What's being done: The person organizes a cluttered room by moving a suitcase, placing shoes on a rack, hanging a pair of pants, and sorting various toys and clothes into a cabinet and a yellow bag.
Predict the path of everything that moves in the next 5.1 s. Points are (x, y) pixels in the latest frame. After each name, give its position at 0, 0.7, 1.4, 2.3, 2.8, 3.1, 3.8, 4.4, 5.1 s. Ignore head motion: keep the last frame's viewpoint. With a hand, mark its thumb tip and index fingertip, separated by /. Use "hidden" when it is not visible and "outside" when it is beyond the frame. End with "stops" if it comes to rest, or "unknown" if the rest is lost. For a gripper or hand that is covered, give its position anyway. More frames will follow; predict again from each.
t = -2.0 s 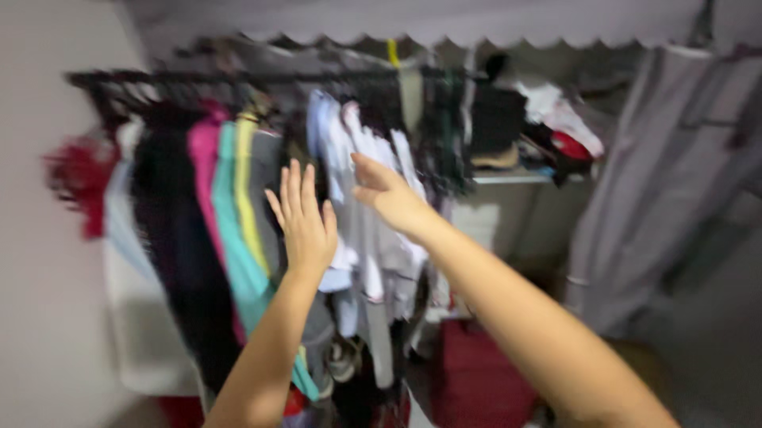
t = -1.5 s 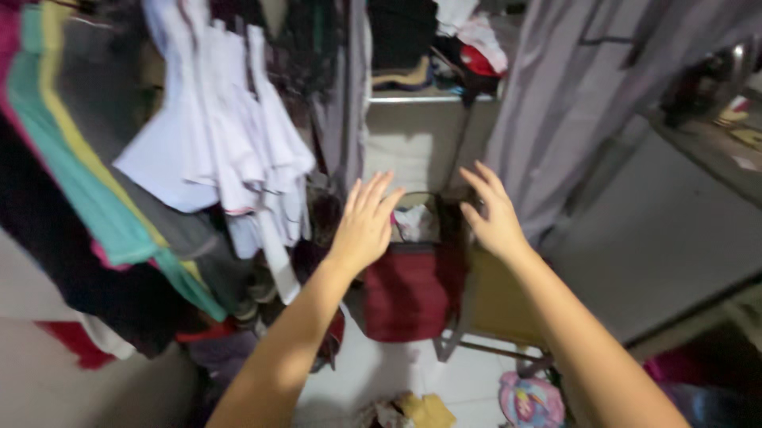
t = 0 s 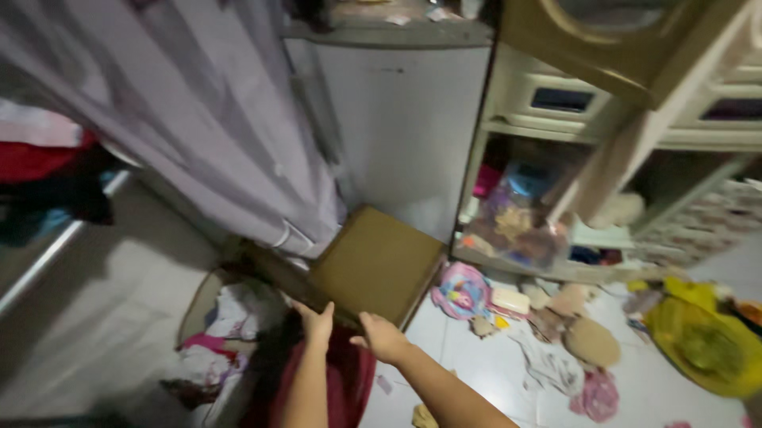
brown plastic chair: (363, 271) (398, 332) (432, 302) (386, 269) (370, 255) (366, 252) stops
left hand: (332, 307)/(295, 302) (365, 379)/(322, 360) (374, 311)/(348, 279) (324, 234)/(317, 218) (287, 230)/(278, 221) (292, 227)/(279, 220) (299, 268)/(300, 246) (276, 295)/(272, 280) (376, 310)/(378, 289)
right hand: (354, 342)/(362, 319) outside/(401, 404) (378, 365)/(386, 338) (413, 328)/(431, 299) (422, 311)/(439, 283) (425, 320)/(442, 291) (431, 324)/(447, 294) (468, 338)/(492, 304) (502, 377)/(530, 344)

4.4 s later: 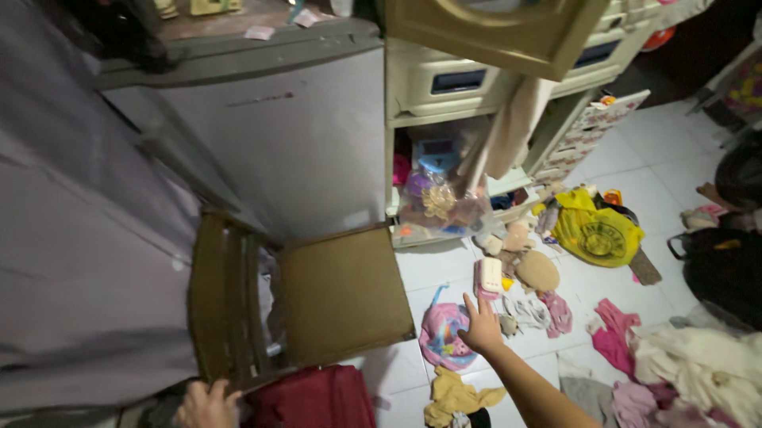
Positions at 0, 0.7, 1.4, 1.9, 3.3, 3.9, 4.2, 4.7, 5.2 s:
tan cabinet door with window: (488, 30) (488, 30) (488, 30) (488, 30) outside outside outside outside outside
cream camisole: (512, 128) (512, 128) (512, 128) (512, 128) (512, 128) (512, 128) (533, 101) outside (718, 37)
left hand: (239, 397)/(226, 384) (362, 355)/(354, 331) (388, 346)/(376, 317) (546, 300)/(546, 259) (554, 100)/(567, 60) (536, 84)/(549, 43) (533, 87)/(546, 44) (515, 86)/(521, 36) (532, 125)/(534, 81)
right hand: (458, 334)/(466, 292) (502, 356)/(514, 315) (530, 344)/(545, 303) (696, 345)/(747, 302) (545, 106)/(569, 70) (539, 116)/(561, 97) (528, 113)/(521, 117) outside (691, 89)/(706, 77)

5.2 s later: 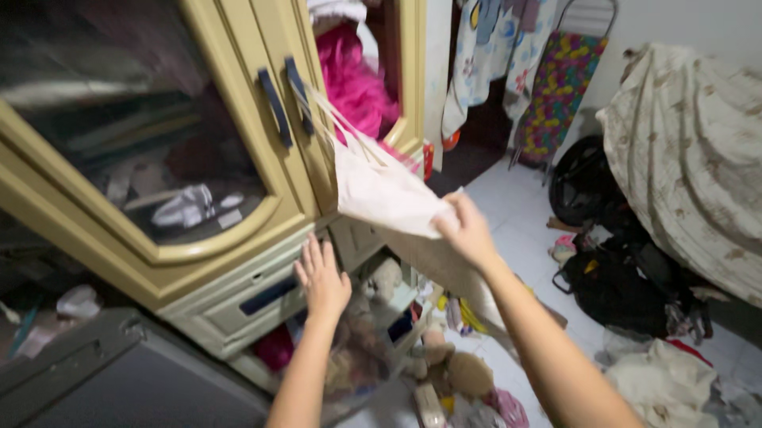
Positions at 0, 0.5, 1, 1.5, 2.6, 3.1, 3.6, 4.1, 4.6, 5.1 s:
cream camisole: (411, 214) (350, 240) (350, 240) (350, 240) (433, 172) (458, 249) (480, 212) (495, 240) (491, 139) (476, 215)
left hand: (344, 278)/(325, 242) (351, 368)/(333, 333) (371, 364)/(339, 336) (345, 335)/(312, 305) (398, 260)/(352, 210) (445, 236)/(441, 221) (471, 214)/(474, 214) (488, 232)/(482, 223) (467, 216)/(460, 208) (455, 224)/(445, 207)
right hand: (439, 221)/(446, 205) (427, 346)/(428, 319) (431, 362)/(431, 317) (357, 286)/(390, 241) (473, 124)/(461, 120) (469, 237)/(467, 220) (499, 218)/(488, 215) (507, 230)/(507, 229) (491, 153)/(504, 144) (475, 202)/(483, 184)

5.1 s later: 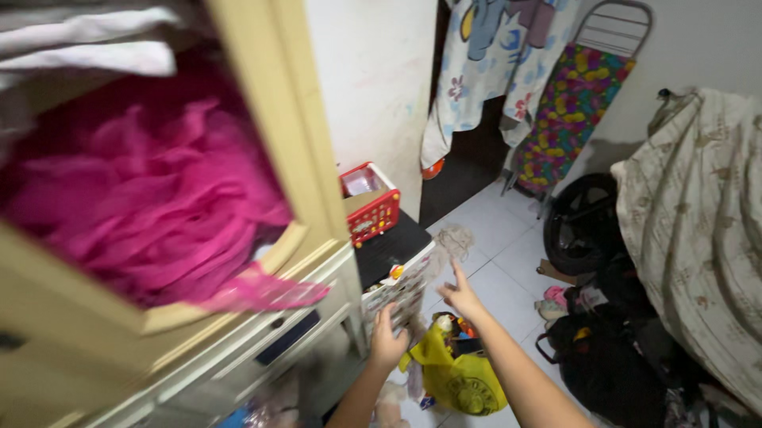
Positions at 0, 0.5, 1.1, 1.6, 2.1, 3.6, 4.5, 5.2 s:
left hand: (405, 329)/(393, 302) (294, 400)/(287, 366) outside outside (236, 384)/(217, 377) outside outside outside
right hand: (439, 289)/(454, 261) (301, 335)/(326, 282) outside outside/(315, 401) (292, 385)/(315, 351) (328, 396)/(330, 369) (407, 413)/(402, 414) (433, 413)/(430, 405)

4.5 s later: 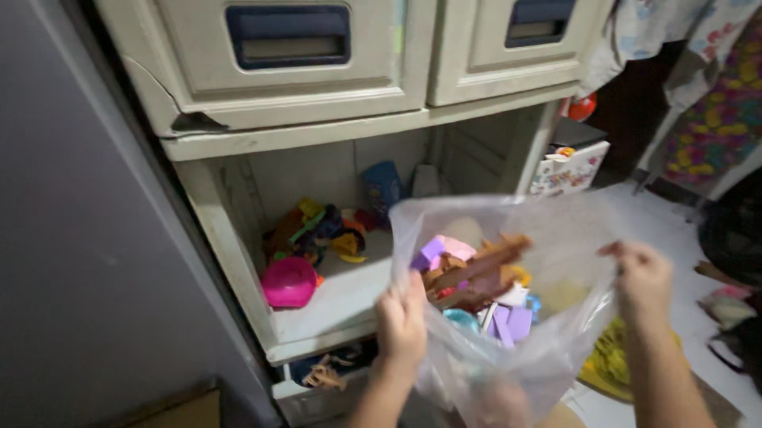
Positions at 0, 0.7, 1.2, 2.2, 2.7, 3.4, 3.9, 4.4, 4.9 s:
clear plastic bag of toys: (500, 311) (524, 345) (502, 369) (469, 345) (471, 282) (471, 282) (471, 282) (488, 343) (489, 347)
cream teddy bear: (453, 229) (453, 229) (453, 229) (453, 229) (453, 229) (436, 202) (540, 224) (562, 348) (562, 348)
left hand: (419, 277)/(424, 290) (452, 303)/(446, 294) (541, 373)/(528, 297) (413, 270)/(408, 257) (400, 288)/(378, 267) (399, 286)/(379, 264) (397, 292)/(381, 269) (460, 303)/(456, 256) (456, 317)/(444, 295)
right hand: (618, 248)/(605, 254) (621, 307)/(610, 303) (528, 330)/(518, 324) (488, 296)/(486, 291) (459, 223)/(467, 212) (446, 218)/(456, 194) (568, 251)/(596, 216) (537, 371)/(550, 351) (532, 359)/(532, 367)

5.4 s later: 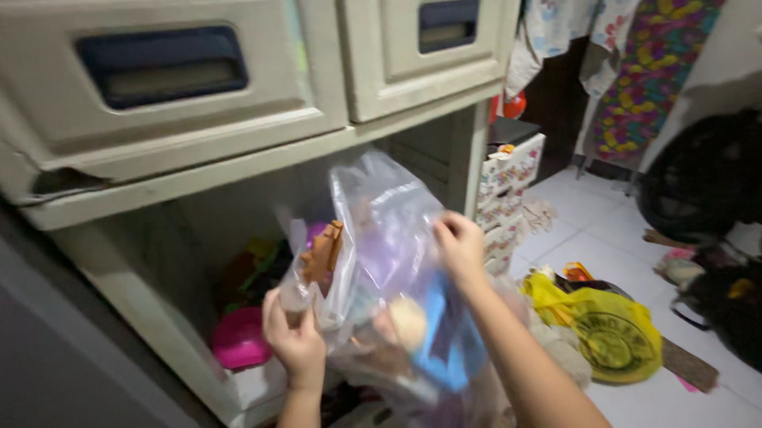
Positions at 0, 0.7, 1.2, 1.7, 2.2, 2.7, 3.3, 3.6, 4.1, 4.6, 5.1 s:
clear plastic bag of toys: (387, 291) (338, 276) (278, 262) (276, 258) (280, 266) stops
wide cream plastic drawer: (391, 299) (391, 299) (391, 299) (391, 299) (391, 299) (391, 299) (391, 299) (391, 299) (392, 346) (396, 346) (389, 357)
tan toy dinosaur skeleton: hidden hidden hidden hidden (329, 413) (324, 415) (319, 417) (331, 409) (412, 425) (430, 426) (445, 426)
left hand: (309, 303)/(298, 293) (254, 271)/(251, 255) (223, 224)/(198, 208) (315, 289)/(305, 252) (334, 310)/(327, 288) (373, 383)/(347, 374) (341, 395)/(334, 387) (337, 400)/(331, 403) (391, 402)/(389, 370) (361, 382)/(371, 358) (355, 374)/(363, 355)
right hand: (437, 227)/(437, 233) (411, 319)/(435, 287) (312, 301)/(347, 272) (338, 320)/(355, 283) (380, 373)/(388, 348) (380, 368)/(387, 349) (446, 387)/(452, 387) (435, 407)/(436, 389) (428, 385)/(430, 348) (408, 372)/(419, 335) (471, 387)/(470, 359)

